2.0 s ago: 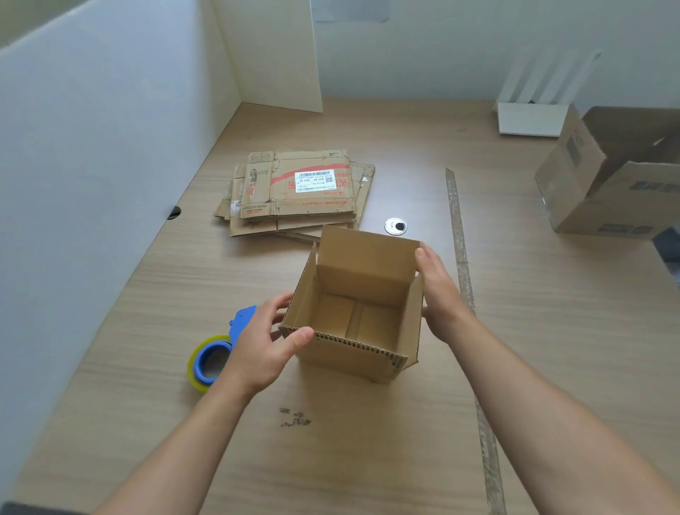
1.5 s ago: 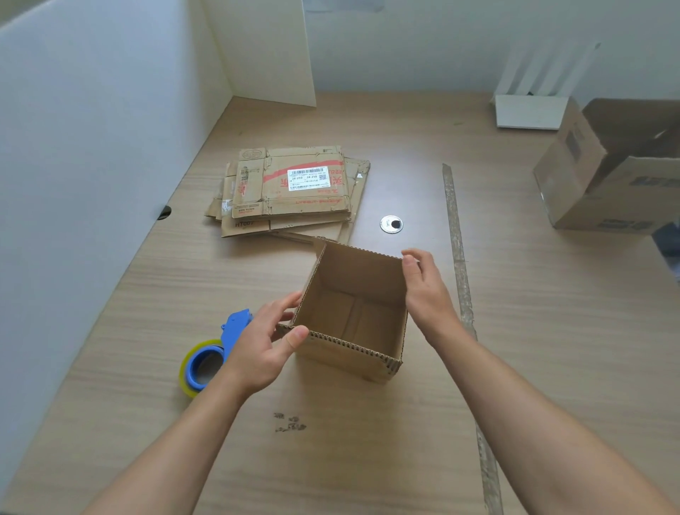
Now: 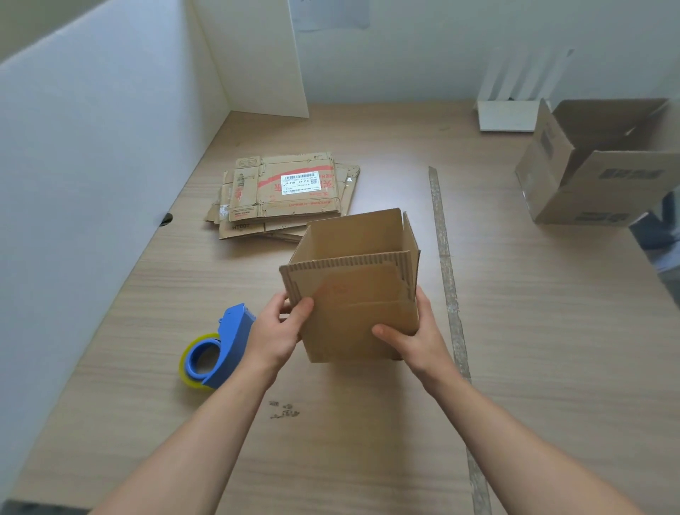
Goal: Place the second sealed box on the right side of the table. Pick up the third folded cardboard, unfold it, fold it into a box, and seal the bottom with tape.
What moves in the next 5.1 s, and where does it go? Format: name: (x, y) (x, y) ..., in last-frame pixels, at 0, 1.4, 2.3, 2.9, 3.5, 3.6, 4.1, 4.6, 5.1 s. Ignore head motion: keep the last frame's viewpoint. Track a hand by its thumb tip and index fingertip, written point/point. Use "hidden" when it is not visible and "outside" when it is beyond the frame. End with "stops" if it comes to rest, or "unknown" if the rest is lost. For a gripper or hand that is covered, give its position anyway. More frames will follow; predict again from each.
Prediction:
small plain cardboard box: (354, 289) (536, 254) (480, 175) (487, 170) (499, 169) stops
left hand: (310, 298)/(311, 293) (457, 244)/(453, 225) (435, 196)/(429, 182) (423, 204)/(415, 191) (301, 228)/(294, 217) (277, 231)/(271, 219) (236, 228)/(232, 218) (238, 211)/(233, 205) (251, 212)/(238, 201)
right hand: (371, 329)/(401, 282) (569, 291)/(610, 265) (500, 201)/(520, 189) (509, 207)/(524, 212) (368, 218)/(375, 216) (347, 223)/(356, 219) (315, 213)/(322, 212) (308, 197)/(317, 196) (315, 199)/(331, 189)

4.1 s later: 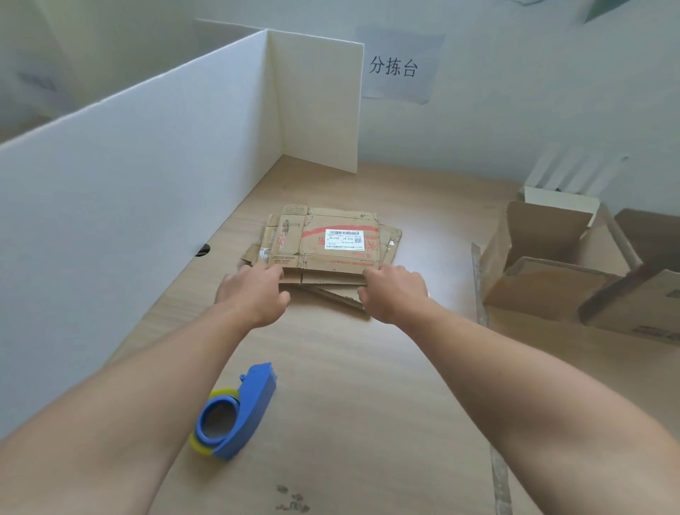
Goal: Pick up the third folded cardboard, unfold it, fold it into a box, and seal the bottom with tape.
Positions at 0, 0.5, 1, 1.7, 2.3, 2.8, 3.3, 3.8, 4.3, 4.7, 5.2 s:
cardboard box with red stripe and white label: (325, 241) (326, 241) (329, 251) (357, 308) (375, 413) (370, 413) (360, 407) (352, 400) stops
left hand: (283, 286)/(279, 273) (281, 261)/(276, 253) (292, 262)/(280, 247) (291, 312)/(275, 283) (306, 453)/(302, 385) (309, 437)/(296, 372) (309, 435)/(297, 379) (296, 391)/(281, 343) (303, 392)/(296, 361) (295, 381)/(297, 364) (294, 380)/(302, 364)
right hand: (365, 284)/(372, 282) (354, 259)/(361, 259) (357, 260)/(374, 252) (425, 334)/(418, 326) (430, 470)/(443, 433) (417, 463)/(430, 418) (408, 444)/(431, 394) (401, 414)/(405, 396) (392, 398)/(398, 371) (389, 400)/(397, 360) (372, 416)/(373, 375)

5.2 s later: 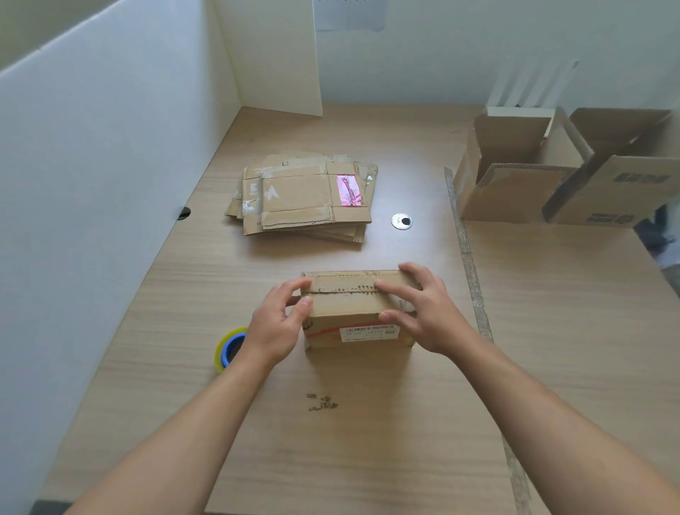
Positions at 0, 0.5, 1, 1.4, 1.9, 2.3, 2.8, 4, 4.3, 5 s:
cardboard box with red stripe and white label: (358, 310) (352, 297) (353, 294) (364, 276) (378, 296) (347, 349) (340, 347) (343, 348) (355, 352) (359, 352)
blue tape dispenser with yellowish roll: (236, 346) (255, 335) (251, 334) (245, 339) (245, 339) (245, 339) (255, 336) (294, 313) (302, 321) (315, 322)
left hand: (307, 298)/(312, 281) (273, 350)/(260, 311) (271, 343)/(261, 302) (291, 303)/(290, 295) (312, 296)/(322, 302) (293, 349)/(297, 345) (257, 335)/(255, 317) (293, 340)/(314, 293) (304, 347)/(329, 304) (317, 347)/(344, 306)
right hand: (381, 313)/(376, 282) (372, 301)/(371, 272) (373, 302)/(370, 274) (405, 282)/(402, 253) (414, 295)/(410, 263) (374, 356)/(367, 325) (351, 348)/(356, 324) (358, 343)/(363, 323) (367, 331)/(366, 294) (385, 314)/(383, 321)

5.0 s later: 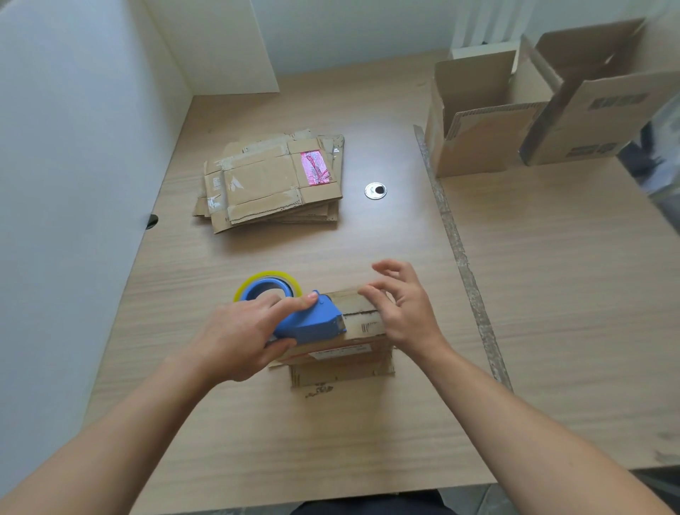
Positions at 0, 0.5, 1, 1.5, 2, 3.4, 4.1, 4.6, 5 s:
cardboard box with red stripe and white label: (336, 336) (340, 333) (337, 333) (337, 328) (335, 321) (318, 326) (305, 324) (333, 320) (331, 315)
blue tape dispenser with yellowish roll: (292, 311) (289, 310) (291, 308) (291, 306) (289, 307) (234, 336) (205, 354) (239, 351) (210, 361)
left hand: (294, 338)/(311, 292) (294, 335)/(310, 289) (295, 334)/(310, 287) (297, 331)/(310, 283) (297, 331)/(312, 277) (238, 330)/(264, 305) (206, 346)/(235, 327) (235, 346)/(264, 322) (210, 353)/(240, 327)
right hand: (359, 292)/(357, 300) (409, 290)/(414, 304) (389, 306)/(392, 324) (390, 292)/(390, 297) (364, 280)/(379, 285) (328, 334)/(326, 302) (330, 324)/(326, 300) (300, 348)/(300, 303) (299, 344)/(298, 305)

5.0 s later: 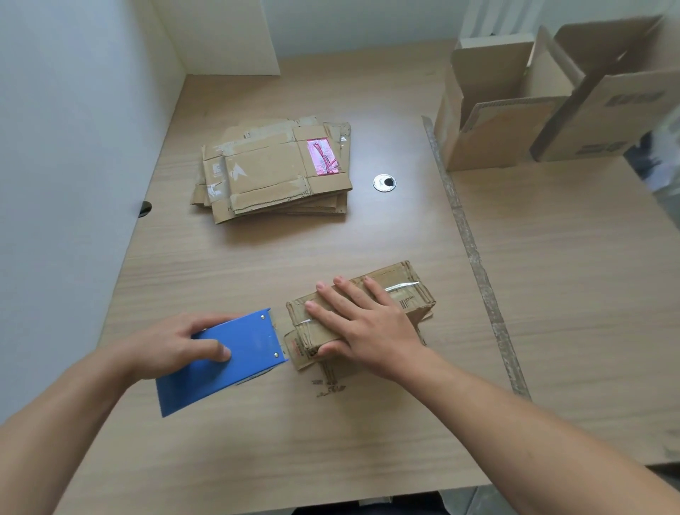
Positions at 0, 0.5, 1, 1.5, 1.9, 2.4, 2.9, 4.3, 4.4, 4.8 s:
cardboard box with red stripe and white label: (358, 315) (361, 314) (360, 316) (362, 316) (364, 319) (371, 321) (380, 321) (391, 314) stops
blue tape dispenser with yellowish roll: (220, 361) (239, 353) (216, 370) (251, 356) (257, 352) (266, 353) (283, 368) (288, 274) stops
left hand: (227, 355)/(257, 326) (259, 336)/(270, 330) (234, 352)/(250, 338) (278, 338)/(278, 336) (287, 329)/(275, 328) (296, 329)/(277, 332) (301, 347)/(290, 347) (332, 308)/(288, 236) stops
right hand: (319, 344)/(315, 303) (320, 344)/(311, 300) (322, 347)/(315, 303) (318, 343)/(314, 301) (312, 343)/(308, 300) (319, 342)/(314, 300) (328, 348)/(317, 301) (373, 342)/(364, 302) (376, 342)/(366, 301) (425, 320)/(408, 285)

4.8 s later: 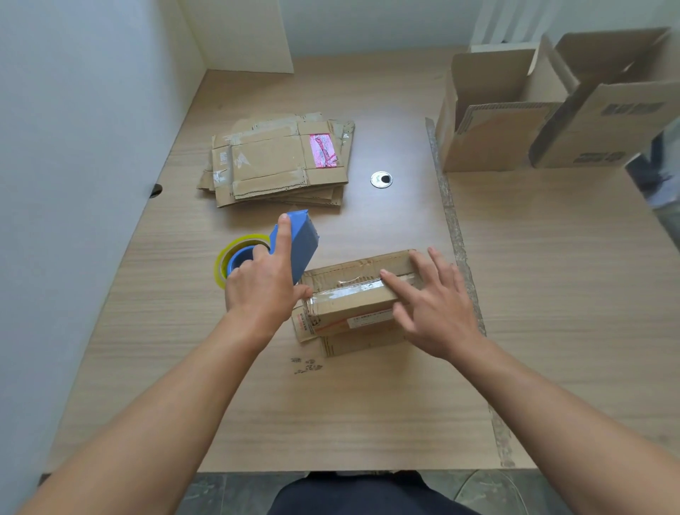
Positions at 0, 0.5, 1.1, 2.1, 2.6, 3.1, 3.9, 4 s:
cardboard box with red stripe and white label: (364, 301) (367, 299) (367, 302) (370, 293) (352, 284) stops
blue tape dispenser with yellowish roll: (270, 253) (274, 255) (275, 254) (263, 274) (259, 289) (270, 294) (271, 299) (272, 301)
left hand: (310, 286)/(277, 215) (317, 287)/(276, 218) (317, 285)/(273, 217) (267, 270)/(243, 226) (264, 287)/(242, 240) (276, 293)/(256, 243) (275, 300)/(257, 249) (276, 303)/(260, 251)
right hand: (396, 306)/(385, 273) (357, 276)/(392, 233) (386, 262)/(391, 251) (320, 323)/(342, 277) (355, 328)/(347, 287) (350, 320)/(345, 282) (348, 331)/(349, 293) (350, 328)/(350, 290)

